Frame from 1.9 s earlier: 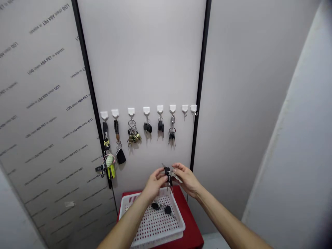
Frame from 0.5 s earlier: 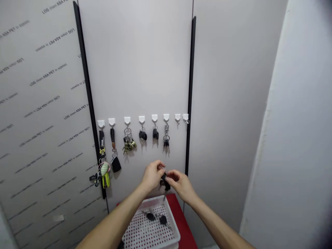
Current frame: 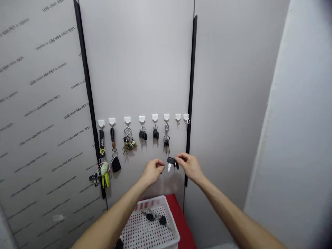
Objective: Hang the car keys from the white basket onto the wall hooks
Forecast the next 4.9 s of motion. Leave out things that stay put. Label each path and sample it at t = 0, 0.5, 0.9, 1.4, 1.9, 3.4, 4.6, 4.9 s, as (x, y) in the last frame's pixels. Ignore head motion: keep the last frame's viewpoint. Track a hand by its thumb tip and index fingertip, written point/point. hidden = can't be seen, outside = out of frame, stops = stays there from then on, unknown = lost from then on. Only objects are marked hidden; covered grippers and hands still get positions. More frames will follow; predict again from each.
bunch of black and silver keys: (173, 163) (179, 127) (177, 131) stops
pair of black keys on ring: (157, 219) (157, 219) (157, 219) (150, 216) (151, 217) (184, 133) stops
left hand: (163, 167)/(164, 167) (165, 156)/(166, 155) (153, 179)/(155, 178) (141, 226)/(146, 215) (150, 216)/(152, 216) (151, 184)/(152, 180) (124, 147)/(120, 144) (114, 117)/(117, 135)
right hand: (176, 158)/(175, 161) (181, 122)/(180, 124) (183, 141)/(182, 137) (156, 220)/(156, 219) (154, 213)/(153, 215) (188, 145)/(187, 151) (132, 148)/(134, 150) (134, 113)/(135, 134)

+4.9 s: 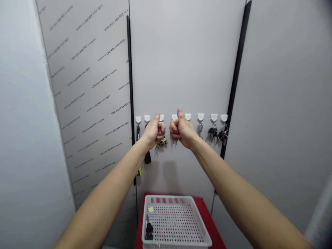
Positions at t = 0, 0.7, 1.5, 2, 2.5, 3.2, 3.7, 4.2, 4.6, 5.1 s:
lanyard keychain with neon yellow fob: (139, 166) (139, 166) (139, 166) (139, 166) (139, 136) (128, 151) (160, 215) (159, 213) stops
black car fob with leather strap: (147, 155) (147, 155) (147, 155) (147, 155) (145, 137) (142, 136) (170, 192) (190, 222) stops
key bunch with brass charm: (162, 142) (162, 142) (162, 142) (162, 142) (157, 139) (152, 136) (173, 212) (179, 217) (184, 220) (184, 220)
bunch of round black keys: (174, 134) (174, 134) (174, 134) (174, 134) (174, 134) (174, 134) (174, 134) (174, 134) (175, 131) (183, 134)
left hand: (160, 114)/(162, 131) (168, 124)/(167, 132) (172, 135)/(159, 116) (149, 137)/(146, 128) (148, 145)/(140, 138) (143, 126)/(141, 126) (169, 198)/(171, 193) (172, 149)/(166, 142) (180, 133)/(176, 131) (185, 139)/(184, 138)
right hand: (179, 112)/(178, 131) (183, 119)/(175, 134) (185, 137)/(191, 112) (170, 139)/(168, 131) (161, 136)/(160, 140) (159, 119)/(159, 123) (172, 194)/(175, 200) (194, 145)/(192, 141) (188, 132)/(188, 132) (193, 126)/(190, 126)

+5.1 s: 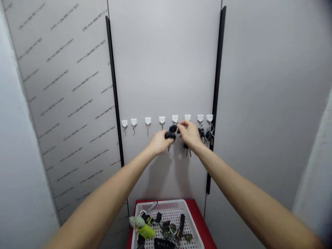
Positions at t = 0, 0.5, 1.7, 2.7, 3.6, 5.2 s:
bunch of round black keys: (170, 136) (165, 152) hidden hidden hidden hidden
keys with silver clip: (187, 147) (187, 147) (192, 137) (189, 144) hidden hidden
bunch of black and silver keys: (201, 133) (201, 133) (202, 133) (207, 124) hidden hidden
pair of black keys on ring: (210, 136) (210, 136) (210, 136) (218, 124) hidden hidden
left hand: (171, 141)/(171, 140) (167, 155)/(167, 154) (196, 145)/(187, 140) (187, 143)/(188, 143) (155, 193)/(156, 199) (148, 216)/(146, 217)

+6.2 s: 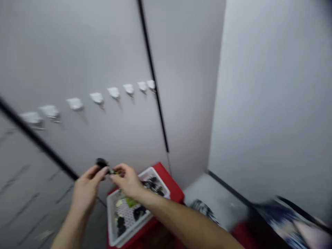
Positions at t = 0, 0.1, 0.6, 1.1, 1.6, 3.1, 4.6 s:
lanyard keychain with neon yellow fob: (123, 190) (116, 187) (51, 172) (66, 169) (64, 172) stops
keys with silver clip: hidden hidden hidden hidden (137, 193) (129, 204) (77, 141)
right hand: (109, 178)/(110, 172) (101, 167)/(101, 164) (36, 138)/(39, 140) (53, 147)/(56, 147) (140, 191)/(138, 189) (128, 202)/(125, 200) (57, 132)/(61, 132)

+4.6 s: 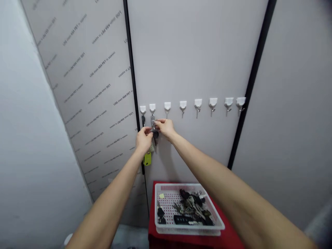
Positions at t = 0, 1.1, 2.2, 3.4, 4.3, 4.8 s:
black car fob with leather strap: (186, 220) (188, 217) (183, 203) (168, 133) stops
left hand: (152, 133)/(152, 129) (184, 221)/(180, 217) (182, 198)/(183, 189) (171, 120)/(173, 125) (185, 212)/(184, 199) (180, 204)/(182, 200)
right hand: (155, 122)/(154, 122) (191, 207)/(188, 207) (184, 192)/(176, 190) (168, 111)/(168, 109) (196, 211)/(190, 201) (193, 211)/(191, 212)

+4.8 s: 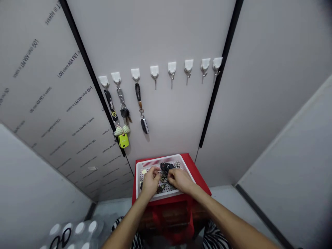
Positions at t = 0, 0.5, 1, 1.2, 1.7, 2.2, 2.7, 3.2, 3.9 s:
key bunch with brass charm: (163, 182) (164, 179) (164, 182) (167, 176) (158, 148) (160, 129) (158, 115) (159, 100) (156, 103)
left hand: (159, 176)/(161, 172) (158, 185)/(160, 174) (160, 171)/(160, 160) (155, 165)/(155, 156) (151, 147)/(157, 141) (157, 119)/(159, 119) (150, 107)/(152, 105) (154, 94)/(157, 88) (164, 178)/(165, 169)
right hand: (170, 179)/(169, 181) (170, 182)/(168, 183) (163, 176)/(161, 179) (162, 168)/(162, 173) (160, 142)/(160, 145) (160, 116)/(161, 119) (160, 97)/(162, 99) (157, 80)/(157, 81) (173, 175)/(169, 166)

